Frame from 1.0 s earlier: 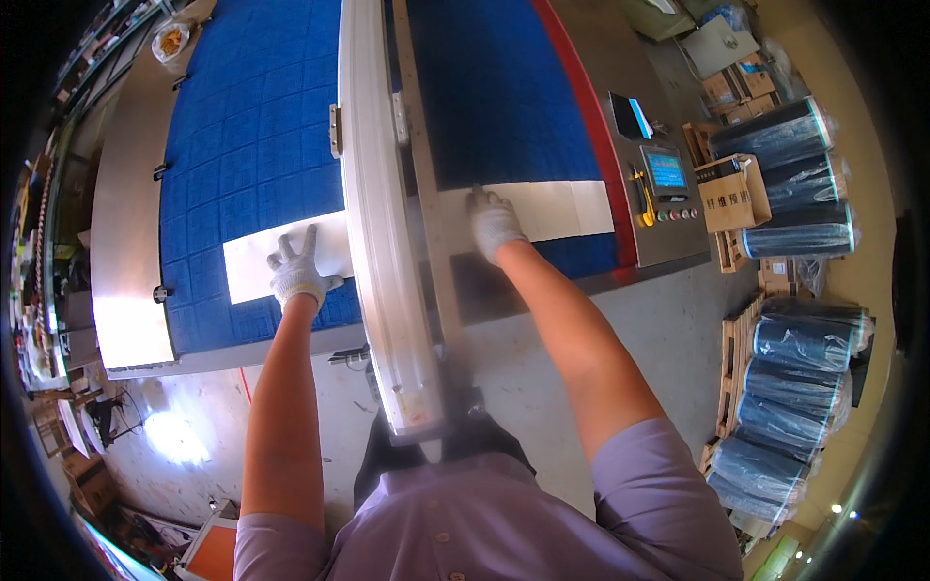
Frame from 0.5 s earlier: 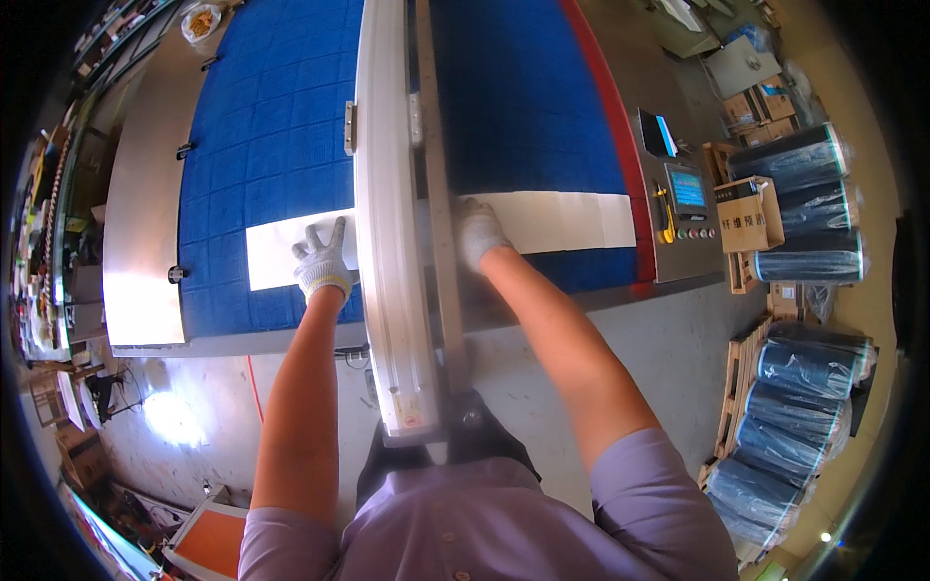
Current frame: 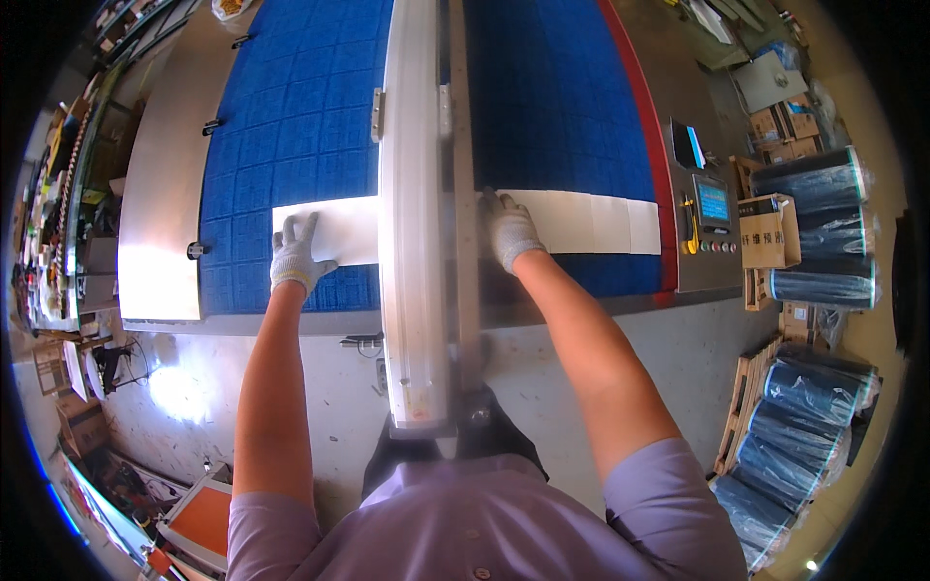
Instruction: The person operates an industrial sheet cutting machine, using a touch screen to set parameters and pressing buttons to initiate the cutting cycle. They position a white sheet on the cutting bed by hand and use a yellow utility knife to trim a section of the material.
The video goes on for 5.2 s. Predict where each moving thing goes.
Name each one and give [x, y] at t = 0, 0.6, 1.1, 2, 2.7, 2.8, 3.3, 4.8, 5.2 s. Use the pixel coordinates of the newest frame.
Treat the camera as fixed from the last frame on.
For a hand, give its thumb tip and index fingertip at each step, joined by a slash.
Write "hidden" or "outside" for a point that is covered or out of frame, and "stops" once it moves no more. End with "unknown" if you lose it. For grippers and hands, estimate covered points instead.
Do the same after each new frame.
left hand: [332, 267]/[316, 214] [334, 269]/[320, 209] [333, 269]/[318, 210] [334, 269]/[320, 209] [335, 269]/[320, 208] [334, 269]/[321, 209] [337, 267]/[323, 211] [310, 267]/[285, 214] [308, 269]/[283, 215]
right hand: [501, 228]/[485, 192] [502, 232]/[492, 207] [498, 230]/[489, 203] [498, 225]/[490, 200] [501, 230]/[489, 199] [501, 231]/[489, 199] [467, 244]/[462, 193] [442, 220]/[442, 202] [438, 223]/[439, 203]

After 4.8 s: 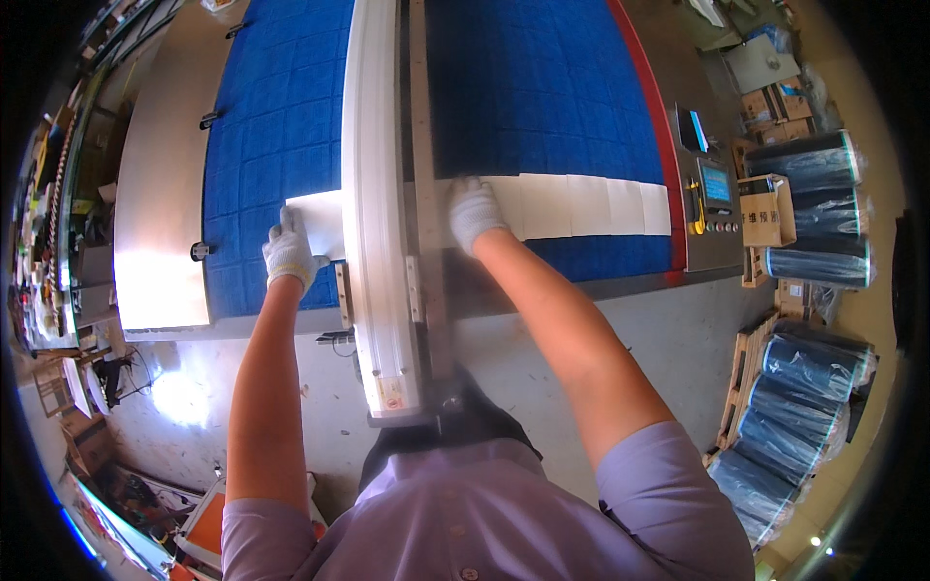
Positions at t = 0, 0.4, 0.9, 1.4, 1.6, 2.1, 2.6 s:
left hand: [322, 263]/[292, 209] [319, 265]/[290, 210] [295, 261]/[293, 208] [300, 265]/[296, 207] stops
right hand: [459, 207]/[456, 188] [455, 210]/[453, 189] [458, 206]/[456, 181] [463, 205]/[460, 184] [460, 203]/[459, 183] [469, 211]/[461, 184] [487, 252]/[470, 216]

